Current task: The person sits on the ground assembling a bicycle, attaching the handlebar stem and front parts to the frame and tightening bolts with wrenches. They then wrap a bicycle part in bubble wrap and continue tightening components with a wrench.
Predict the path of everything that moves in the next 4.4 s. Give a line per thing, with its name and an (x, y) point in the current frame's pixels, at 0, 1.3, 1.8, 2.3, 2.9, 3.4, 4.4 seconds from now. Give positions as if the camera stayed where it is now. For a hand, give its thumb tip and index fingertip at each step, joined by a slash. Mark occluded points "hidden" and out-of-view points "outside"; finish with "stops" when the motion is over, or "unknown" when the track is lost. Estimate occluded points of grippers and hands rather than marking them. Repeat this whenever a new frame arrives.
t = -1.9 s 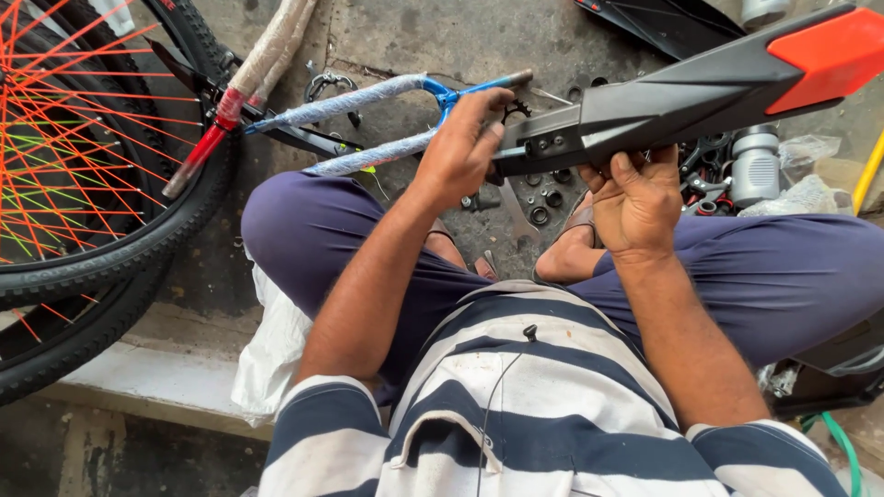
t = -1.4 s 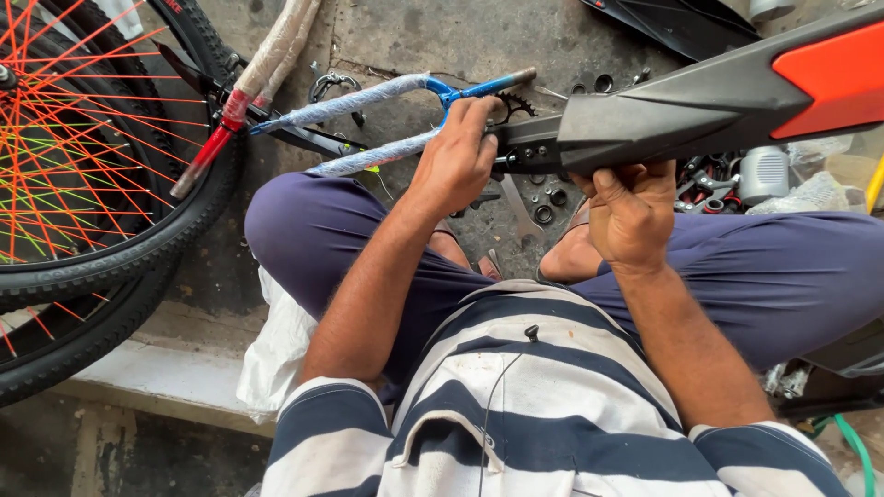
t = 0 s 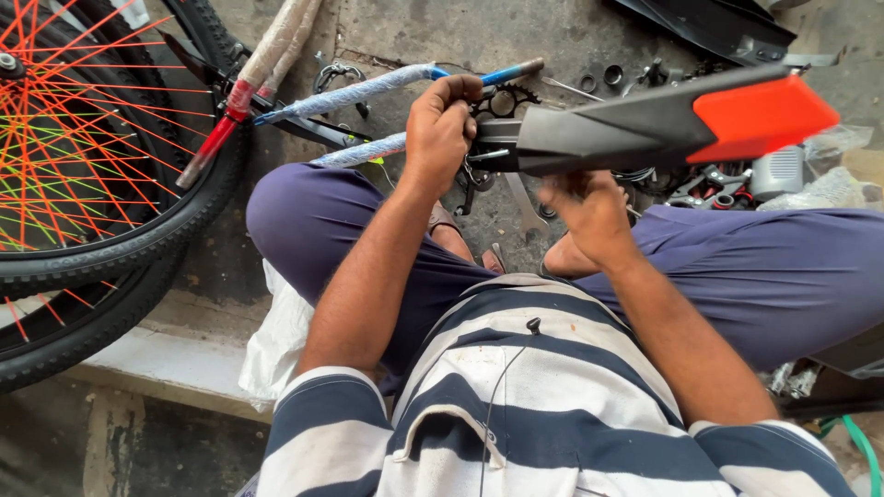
black mudguard with orange tip: (642, 127) (592, 112) (538, 64) (466, 40) outside outside (405, 8)
blue bicycle fork with wrapped legs: (435, 75) (435, 75) (435, 75) (435, 75) (441, 38) (433, 11) (528, 69)
brake caliper with long bolt: (481, 155) (483, 159) (496, 76) outside outside outside outside
left hand: (465, 107)/(479, 86) (462, 69)/(449, 36) (517, 108)/(497, 34) outside outside outside outside
right hand: (535, 197)/(542, 181) (532, 166)/(520, 157) (530, 65)/(535, 63) outside (470, 53)/(466, 23) (505, 26)/(519, 0) (639, 45)/(637, 9)

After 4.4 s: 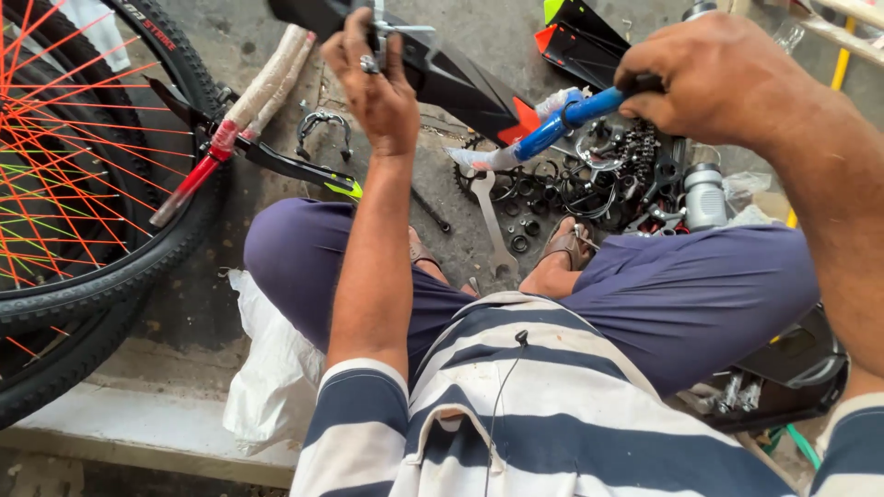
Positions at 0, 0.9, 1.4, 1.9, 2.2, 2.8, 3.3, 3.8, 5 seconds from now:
black mudguard with orange tip: (442, 76) (543, 149) (547, 126) (551, 104) (554, 90) (543, 73) (542, 68) (554, 78) (539, 83)
blue bicycle fork with wrapped legs: (555, 124) (523, 102) (458, 96) (479, 86) (491, 81) (497, 63) (497, 60) (519, 61) (528, 66)
brake caliper with long bolt: (377, 41) (485, 72) (411, 63) (436, 45) (451, 34) (443, 32) (437, 31) (452, 37) (464, 33)
left hand: (394, 36)/(367, 12) (494, 80)/(486, 54) (435, 50)/(424, 37) unknown
right hand: (629, 108)/(627, 83) (533, 29)/outside unknown

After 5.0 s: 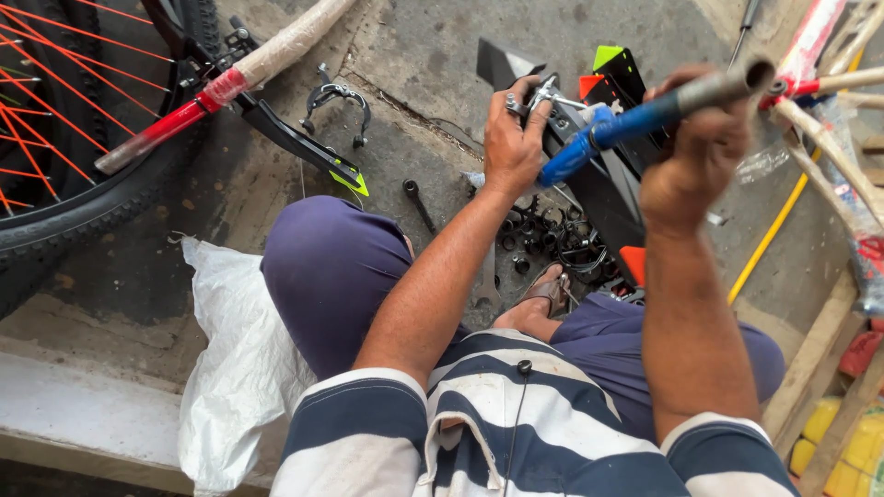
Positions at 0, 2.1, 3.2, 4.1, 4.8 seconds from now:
black mudguard with orange tip: (594, 179) (581, 213) (589, 199) (572, 197) (577, 192)
blue bicycle fork with wrapped legs: (580, 149) (518, 178) (561, 157) stops
brake caliper with long bolt: (536, 99) hidden (540, 138) stops
left hand: (547, 104)/(540, 80) (528, 153)/(512, 154) (564, 186)/(524, 82) (559, 190)/(540, 98) (561, 189)/(539, 94)
right hand: (751, 117)/(699, 81) (517, 269)/(516, 265) (566, 257)/(563, 242) (593, 165)/(601, 158) (580, 170)/(605, 152)

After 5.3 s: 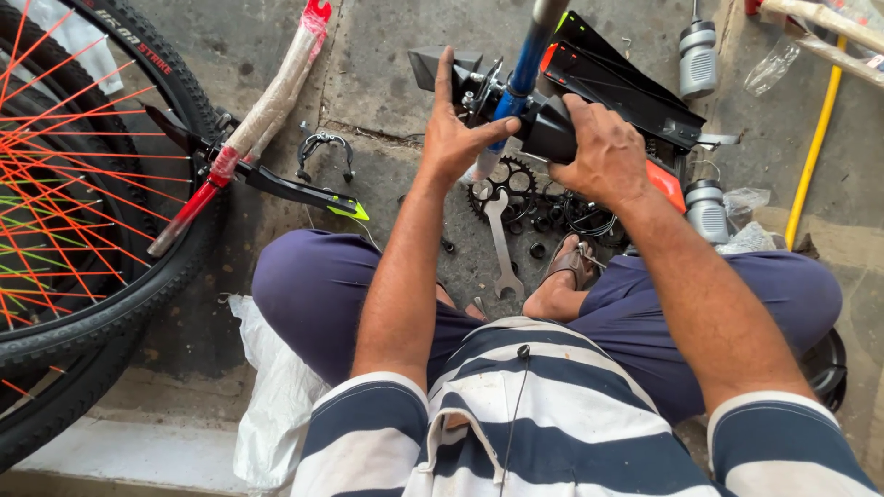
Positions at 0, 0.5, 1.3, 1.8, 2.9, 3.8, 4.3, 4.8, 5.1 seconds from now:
black mudguard with orange tip: (548, 131) (545, 124) (544, 127) (544, 132) (533, 144) (540, 148) (557, 138) (560, 127) (562, 121)
blue bicycle fork with wrapped legs: (508, 108) (506, 94) (505, 102) (508, 102) (511, 106) (508, 104) (493, 99) (495, 89) (496, 83)
brake caliper with long bolt: (479, 91) (481, 76) (477, 86) (481, 89) (487, 89) (484, 86) (465, 92) (466, 80) (466, 74)
left hand: (517, 127)/(441, 46) (508, 112)/(457, 51) (522, 122)/(467, 57) (525, 125)/(475, 61) (524, 128)/(475, 60) (520, 127)/(471, 60) (511, 118)/(465, 74) unknown
right hand: (552, 163)/(570, 93) (554, 154)/(571, 85) (550, 161)/(568, 90) (548, 170)/(570, 94) (535, 114)/(542, 96) (531, 105)/(535, 92) (527, 220)/(526, 202) (547, 221)/(545, 210) (527, 210)/(523, 197)

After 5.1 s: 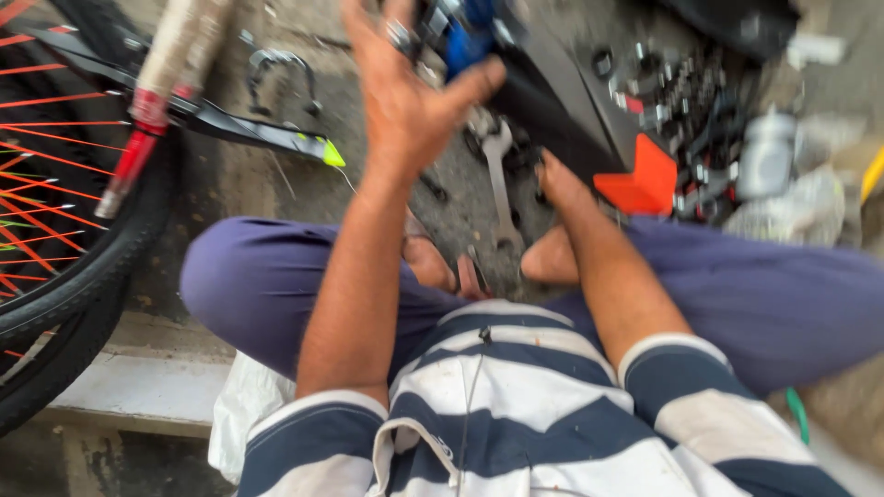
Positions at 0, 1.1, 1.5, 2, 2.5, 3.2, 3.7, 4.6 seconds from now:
black mudguard with orange tip: (559, 104) (528, 134) (512, 126) (507, 127) (511, 127) (511, 128) (511, 130) (516, 133)
blue bicycle fork with wrapped legs: (467, 41) (472, 56) (472, 56) (476, 58) (476, 58) (478, 59) (479, 58) (475, 64)
brake caliper with long bolt: (421, 28) (436, 37) stops
left hand: (495, 73)/outside (499, 88)/outside stops
right hand: (531, 156)/(528, 138) (522, 107)/(521, 79) (516, 69)/(521, 49) (514, 70)/(517, 50) (510, 68)/(517, 47) (513, 64)/(522, 48) (512, 59)/(520, 40) (512, 53)/(516, 46)

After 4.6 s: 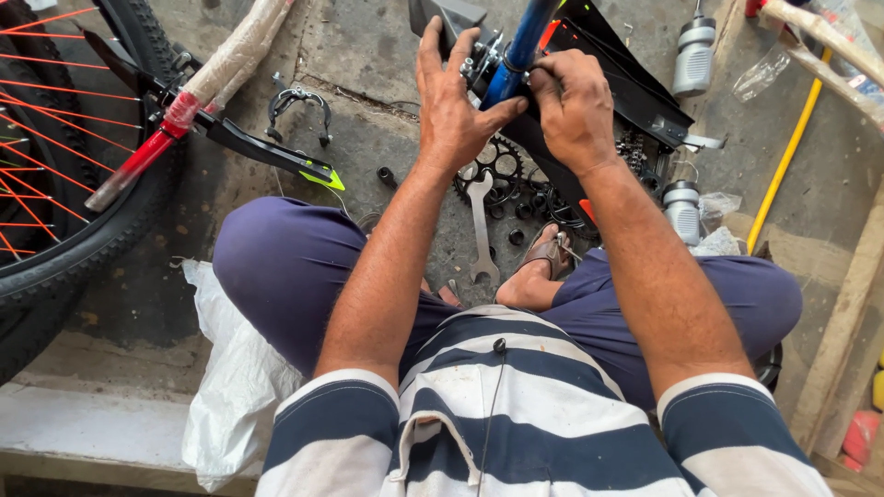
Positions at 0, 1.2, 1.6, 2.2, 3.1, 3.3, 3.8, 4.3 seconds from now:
black mudguard with orange tip: (530, 138) (536, 167) (542, 159) (550, 147) (547, 133) (547, 134) (559, 150) (560, 153)
blue bicycle fork with wrapped legs: (504, 83) hidden hidden (488, 90) (516, 84) (518, 87) (534, 101) (535, 100)
brake caliper with long bolt: (482, 62) hidden hidden hidden (487, 71) (487, 73) (506, 87) (507, 85)
silver socket wrench: hidden hidden hidden hidden hidden (705, 135) (702, 150) (667, 126)
left hand: (522, 105)/(475, 29) (512, 112)/(474, 89) unknown

